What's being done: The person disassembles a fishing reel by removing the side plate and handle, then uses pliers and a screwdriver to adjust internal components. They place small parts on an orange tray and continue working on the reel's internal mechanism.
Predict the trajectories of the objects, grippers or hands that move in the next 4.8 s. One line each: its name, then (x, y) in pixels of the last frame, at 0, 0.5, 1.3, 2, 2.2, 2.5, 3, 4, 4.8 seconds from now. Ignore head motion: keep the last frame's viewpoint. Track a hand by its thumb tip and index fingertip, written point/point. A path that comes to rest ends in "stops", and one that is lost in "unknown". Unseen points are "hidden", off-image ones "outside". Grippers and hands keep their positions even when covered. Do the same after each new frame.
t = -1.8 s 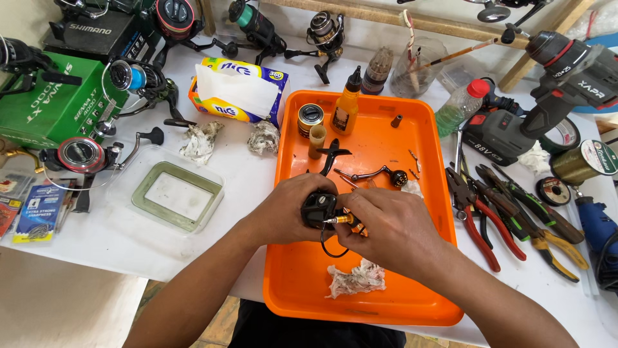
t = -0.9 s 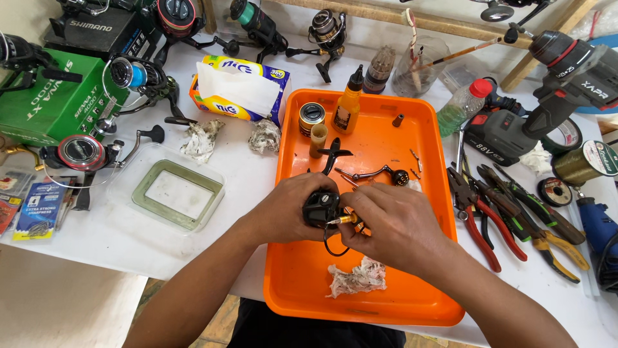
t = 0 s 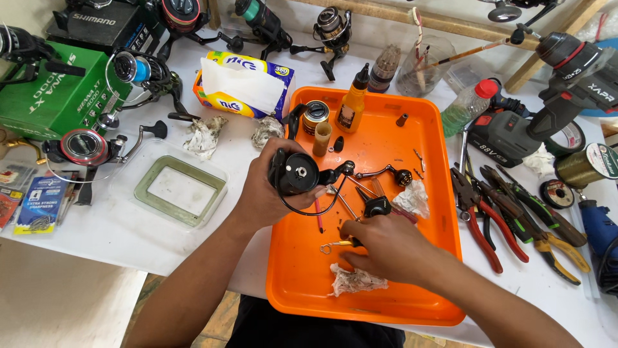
black fishing reel body: (281, 162) (290, 166) (302, 183) (309, 208) (306, 208) (304, 208) (305, 198) (311, 195) (313, 196)
black reel rotor with bail wire: (297, 173) (305, 178) (318, 189) (326, 216) (324, 216) (322, 215) (324, 205) (325, 198) (328, 200)
small black and yellow screwdriver: (351, 243) (336, 274) (329, 272) (336, 282) stops
large red-handled pliers: (476, 206) (476, 206) (476, 206) (476, 206) (480, 207) (485, 204) outside (407, 198) (400, 201)
crumpled stained tissue: (356, 280) (313, 276) (307, 280) stops
small silver rotor nut: (300, 171) (309, 177) (321, 189) (328, 216) (326, 216) (324, 216) (326, 206) hidden hidden
left hand: (319, 186)/(301, 153) (330, 196)/(310, 161) (338, 208)/(323, 174) (346, 236)/(333, 195) (345, 235)/(332, 195) (344, 235)/(328, 196) (342, 226)/(331, 185) (337, 212)/(333, 184) (333, 209)/(333, 184)
right hand: (348, 253)/(348, 239) (327, 286)/(332, 271) (322, 277)/(331, 266) (498, 216)/(500, 214) (487, 217)/(498, 213) (497, 224)/(495, 220) (566, 233)/(598, 156) (443, 190)/(412, 164) (435, 181)/(420, 173)

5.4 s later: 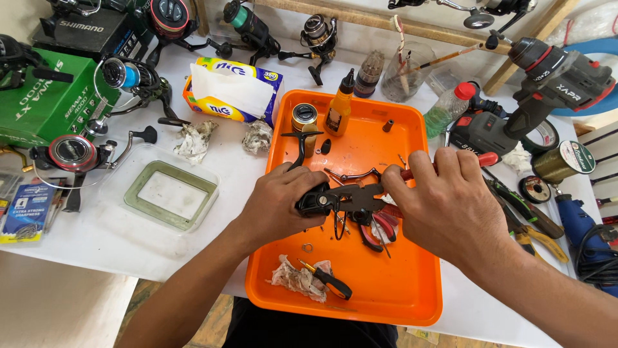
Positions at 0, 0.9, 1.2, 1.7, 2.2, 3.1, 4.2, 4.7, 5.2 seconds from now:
black reel rotor with bail wire: (317, 201) (311, 192) (315, 202) (323, 213) stops
large red-handled pliers: (381, 194) (422, 169) (464, 169) (455, 185) (453, 193) stops
left hand: (323, 206)/(326, 183) (320, 209)/(321, 179) (338, 219)/(325, 184) (344, 234)/(334, 194) (343, 232)/(334, 193) (342, 220)/(334, 190) stops
right hand: (419, 178)/(403, 173) (448, 160)/(447, 146) (455, 178)/(485, 178) (446, 195)/(470, 188) (437, 170)/(464, 167) (340, 214)/(349, 203) (337, 219)/(343, 207) (331, 210)/(348, 206) (336, 210)/(343, 200)

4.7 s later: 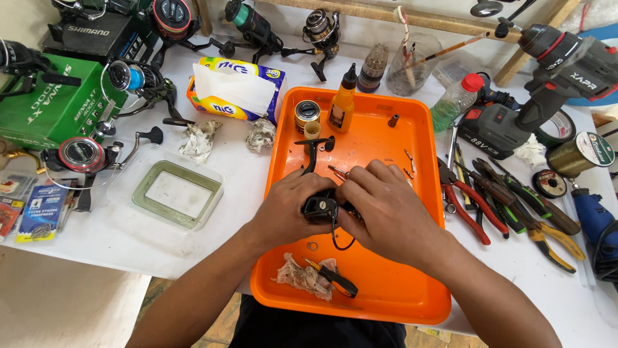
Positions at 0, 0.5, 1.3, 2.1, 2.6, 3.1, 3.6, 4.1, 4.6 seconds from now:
black fishing reel body: (308, 204) (308, 204) (308, 203) (301, 197) (272, 172) (267, 184) (285, 198) (292, 200) (290, 183)
black reel rotor with bail wire: (323, 209) (322, 208) (322, 207) (319, 200) (289, 175) (283, 186) (299, 199) (304, 203) (297, 191)
small silver rotor nut: hidden hidden hidden (368, 178) (361, 173) (348, 173) hidden hidden hidden
left hand: (340, 218)/(336, 188) (341, 219)/(337, 187) (345, 220)/(336, 189) (343, 213)/(332, 181) (319, 189)/(299, 157) (317, 201)/(298, 164) (330, 216)/(316, 180) (338, 222)/(324, 187) (325, 223)/(313, 158)
right hand: (331, 208)/(348, 204) (336, 208)/(343, 198) (339, 214)/(341, 200) (372, 182)/(366, 178) (365, 175)/(357, 175) (351, 185)/(348, 175) (373, 194)/(350, 177) (319, 200)/(326, 192) (329, 251)/(304, 171)

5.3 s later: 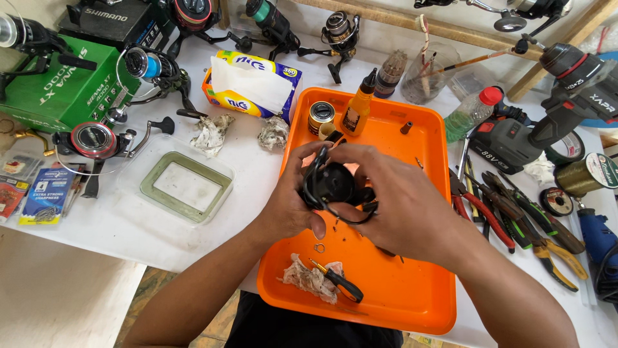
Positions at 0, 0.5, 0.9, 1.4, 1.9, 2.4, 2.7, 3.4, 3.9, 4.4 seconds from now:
black fishing reel body: (309, 182) (310, 200) (297, 183) (304, 189) (304, 191) (307, 193) (308, 194) (309, 194) (311, 196) (311, 199)
black reel rotor with bail wire: (331, 183) (379, 154) (337, 236) (356, 260) stops
left hand: (315, 230)/(326, 144) (337, 228)/(331, 184) (328, 197)/(315, 174) (336, 202)/(321, 183) (338, 204)/(322, 184) (341, 206)/(325, 186) (341, 206)/(326, 186) (341, 206)/(326, 187) (341, 222)/(327, 187) (335, 207)/(325, 193)
right hand: (339, 208)/(333, 157) (372, 171)/(391, 123) (344, 253)/(335, 225) (370, 305)/(348, 250) (329, 214)/(330, 204) (331, 215)/(332, 209) (328, 214)/(330, 206) (336, 204)/(339, 195) (331, 198)/(330, 191) (324, 199)/(325, 192)

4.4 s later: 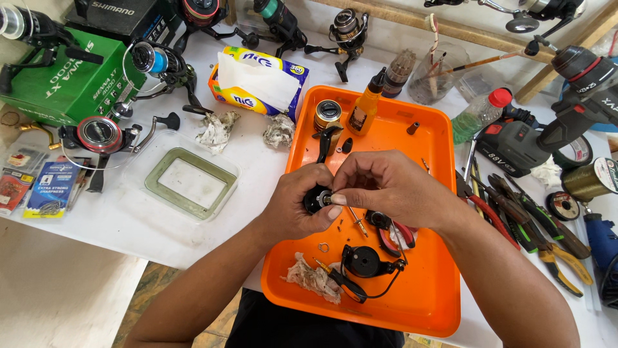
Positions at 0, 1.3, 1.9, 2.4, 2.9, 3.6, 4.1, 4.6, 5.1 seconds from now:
black reel rotor with bail wire: (362, 261) (362, 261) (362, 261) (362, 261) (361, 261) (425, 202) (424, 241) (415, 250) (376, 247)
left hand: (341, 207)/(331, 193) (320, 225)/(342, 190) (324, 227)/(336, 193) (281, 218)/(334, 194) (285, 200)/(331, 188) (284, 203)/(330, 187) (294, 220)/(335, 194) (302, 233)/(337, 200) (284, 217)/(333, 195)
right hand: (331, 199)/(333, 192) (341, 196)/(342, 195) (339, 197)/(344, 196) (358, 208)/(354, 193) (359, 279)/(356, 241) (452, 205)/(410, 187) (451, 238)/(402, 214) (441, 243)/(389, 223) (380, 262)/(370, 229)

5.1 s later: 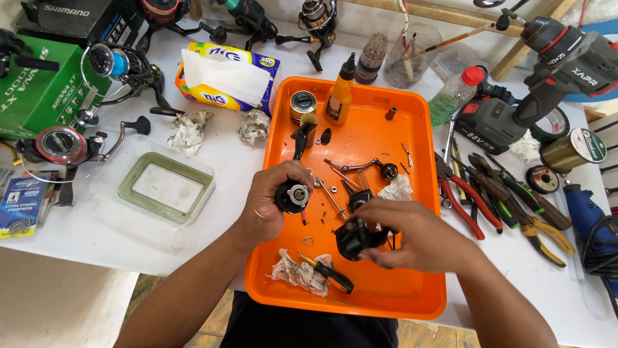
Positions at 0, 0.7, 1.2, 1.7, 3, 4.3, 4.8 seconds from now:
black fishing reel body: (293, 196) (284, 189) (283, 191) (287, 193) (279, 181) (275, 188) (265, 181)
black reel rotor with bail wire: (355, 239) (354, 242) (355, 243) (354, 228) (288, 183) (287, 185) (262, 164)
left hand: (254, 217)/(309, 189) (256, 195)/(301, 184) (243, 195)/(301, 185) (247, 197)/(305, 189) (250, 177)/(297, 147) (228, 185)/(302, 148) (224, 144)/(269, 146)
right hand: (362, 252)/(350, 221) (349, 260)/(344, 225) (350, 263)/(346, 225) (354, 250)/(353, 209) (277, 190)/(296, 163) (276, 212)/(279, 153) (308, 113)/(334, 115)

